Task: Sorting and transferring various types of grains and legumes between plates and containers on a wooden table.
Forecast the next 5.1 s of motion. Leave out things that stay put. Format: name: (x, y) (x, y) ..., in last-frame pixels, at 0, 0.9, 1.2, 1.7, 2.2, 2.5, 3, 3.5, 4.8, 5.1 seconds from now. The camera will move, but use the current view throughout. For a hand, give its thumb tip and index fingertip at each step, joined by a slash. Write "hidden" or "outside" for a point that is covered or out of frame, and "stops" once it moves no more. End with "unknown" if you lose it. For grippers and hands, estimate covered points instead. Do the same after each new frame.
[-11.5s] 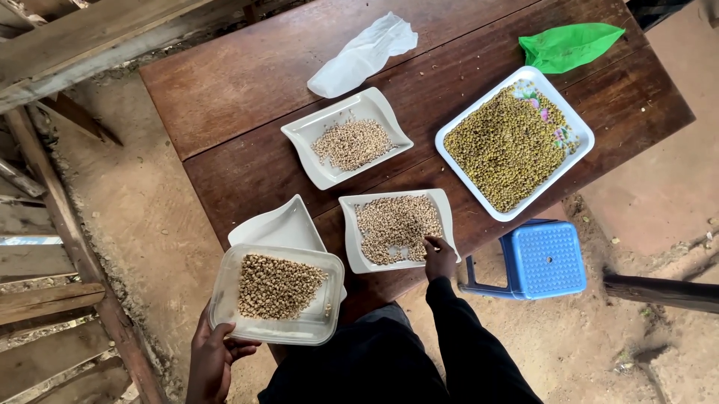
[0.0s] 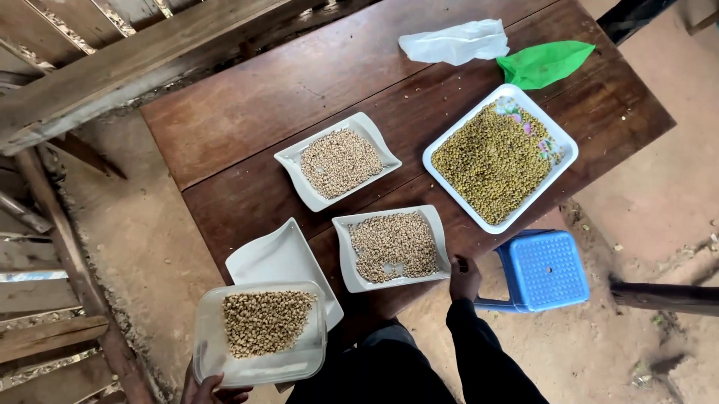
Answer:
clear plastic container of beans: (261, 333) (268, 327) (270, 319) (272, 312) (255, 288) (219, 213) (225, 203) stops
left hand: (221, 374)/(201, 351) (226, 369)/(208, 343) (228, 360)/(210, 336) (230, 350)/(213, 328) (214, 334)/(201, 305) (194, 259)/(174, 246) (203, 240)/(178, 230) (192, 246)/(187, 247) (241, 273)/(231, 252) (217, 230)/(218, 218)
right hand: (454, 261)/(454, 257) (440, 224)/(427, 218) (400, 237)/(386, 237) (430, 239)/(423, 236) (396, 253)/(389, 250) (410, 254)/(405, 250) (462, 272)/(472, 264) (398, 243)/(392, 242) (385, 249)/(384, 240) (432, 251)/(433, 248)

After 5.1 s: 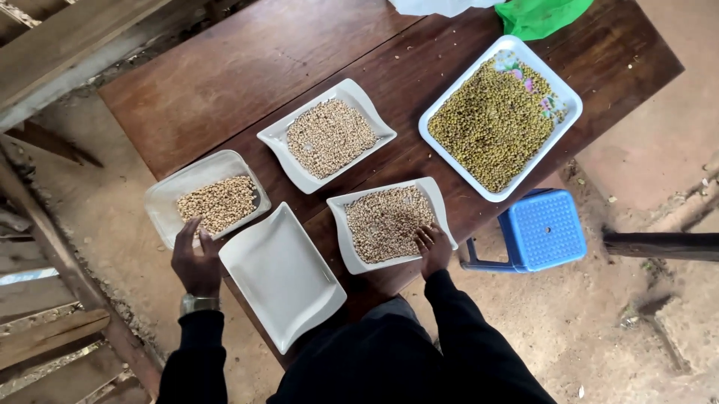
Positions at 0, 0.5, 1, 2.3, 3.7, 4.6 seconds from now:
left hand: (201, 231)/(200, 218) (269, 233)/(277, 214) (271, 214)/(276, 201) (243, 215)/(236, 216) stops
right hand: (432, 228)/(432, 224) (312, 296)/(299, 269) (286, 308)/(279, 300) (403, 223)/(406, 221) (404, 143)/(405, 144) (398, 219)/(403, 211)

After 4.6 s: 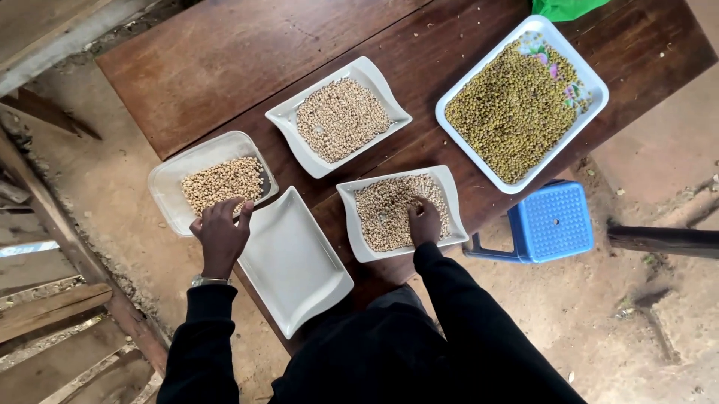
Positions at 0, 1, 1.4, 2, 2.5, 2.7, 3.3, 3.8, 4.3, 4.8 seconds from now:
right hand: (409, 207)/(414, 199) (394, 218)/(395, 213) (409, 210)/(407, 205) (404, 211)/(395, 210) (404, 213)/(406, 210) (397, 214)/(399, 213) (413, 195)/(417, 194) (475, 177)/(477, 178) (449, 237)/(454, 232) (452, 253)/(453, 237)

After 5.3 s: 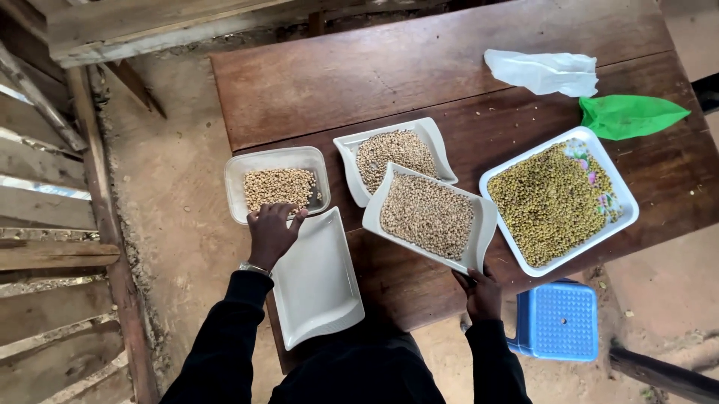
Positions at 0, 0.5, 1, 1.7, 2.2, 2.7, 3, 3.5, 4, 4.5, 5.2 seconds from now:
clear plastic container of beans: (276, 184) (276, 184) (276, 184) (276, 184) (276, 184) (276, 184) (276, 184) (276, 184) (276, 184) (280, 180) (470, 339)
white wavy rectangular dish: (429, 218) (432, 213) (448, 206) (430, 197) (436, 194) (439, 187) (446, 187) (449, 196) (440, 274) (432, 273) (435, 270)
left hand: (305, 210)/(298, 208) (303, 209)/(298, 207) (305, 209)/(298, 206) (305, 210)/(298, 206) (304, 209)/(298, 206) (319, 209)/(310, 189) (386, 223)/(395, 208) (384, 238)/(399, 226) (286, 263)/(275, 248) (258, 217)/(250, 205) (419, 305)/(414, 321)
right hand: (469, 267)/(477, 254) (470, 258)/(478, 247) (482, 248)/(492, 237) (466, 231)/(475, 219) (485, 215)/(489, 208) (494, 204)/(497, 195) (494, 203)/(507, 189) (505, 227)/(517, 201) (475, 325)/(483, 309) (471, 305)/(489, 292) (471, 356)/(502, 378)

